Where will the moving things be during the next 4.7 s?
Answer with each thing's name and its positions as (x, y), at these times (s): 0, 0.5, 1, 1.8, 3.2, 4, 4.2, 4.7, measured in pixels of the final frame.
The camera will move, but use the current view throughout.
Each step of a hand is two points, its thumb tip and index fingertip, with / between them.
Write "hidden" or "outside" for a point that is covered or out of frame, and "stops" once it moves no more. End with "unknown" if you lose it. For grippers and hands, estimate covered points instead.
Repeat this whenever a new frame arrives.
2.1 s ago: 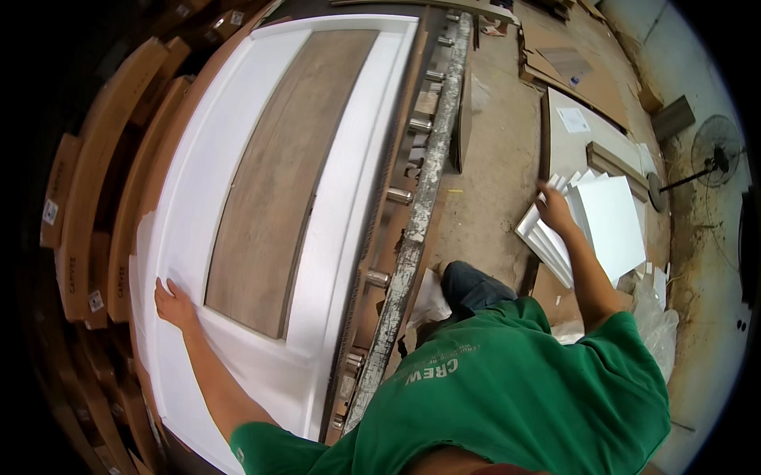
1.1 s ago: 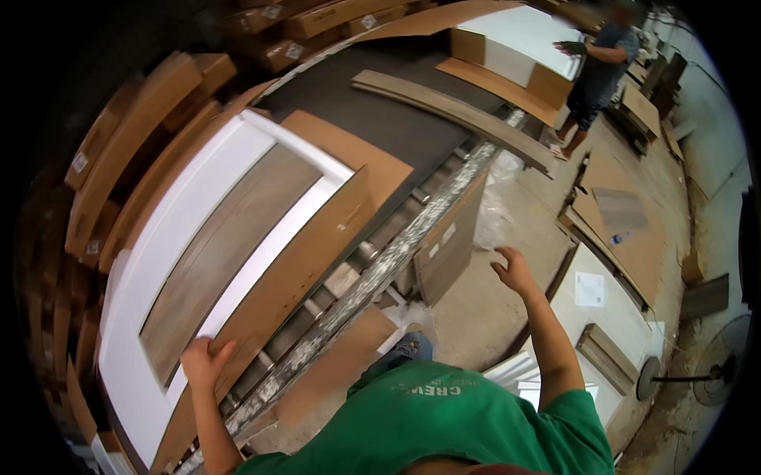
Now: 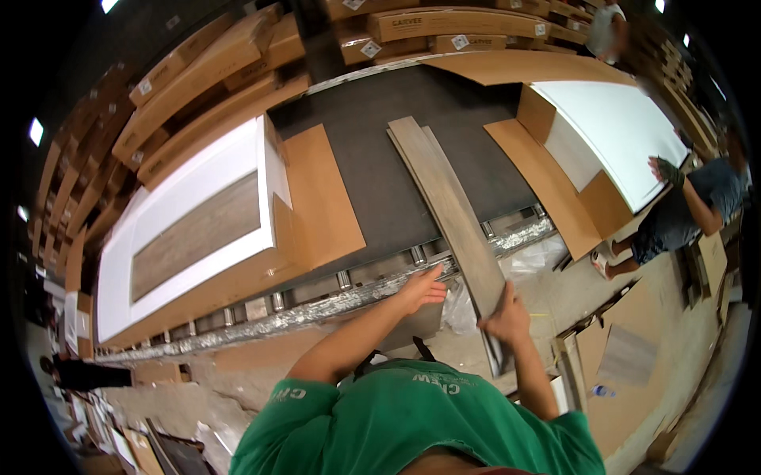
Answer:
stack of narrow wooden planks: (455, 223) (465, 241) (200, 217) (180, 242) (211, 247) (213, 253) (229, 251) (229, 271)
left hand: (440, 267)/(442, 278) (484, 268)/(483, 262) (190, 230)/(206, 226) (181, 259)/(183, 256) (171, 284)/(172, 253) (180, 299)/(179, 270) (180, 249)/(180, 235) (199, 241)/(192, 225)
right hand: (484, 325)/(514, 282) (514, 391)/(542, 357) (338, 278)/(294, 214) (243, 215)/(224, 194) (266, 233)/(246, 205) (268, 250)/(264, 219) (298, 162)/(306, 141) (300, 185)/(304, 169)

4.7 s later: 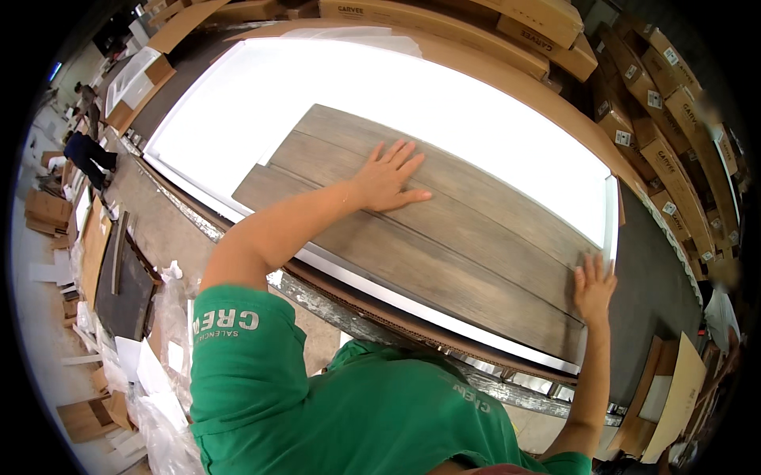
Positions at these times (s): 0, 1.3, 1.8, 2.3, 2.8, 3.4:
stack of narrow wooden planks: (410, 247) (423, 258) (462, 277) (489, 287) (523, 304) hidden
left hand: (424, 195)/(418, 155) (389, 279)/(409, 238) (387, 266)/(409, 221) (426, 257)/(449, 213) (511, 263)/(522, 239) (558, 361)/(581, 335)
right hand: (574, 273)/(583, 257) (555, 330)/(576, 300) (548, 338)/(572, 303) (589, 343)/(608, 327) (438, 451)/(441, 452) outside/(395, 474)

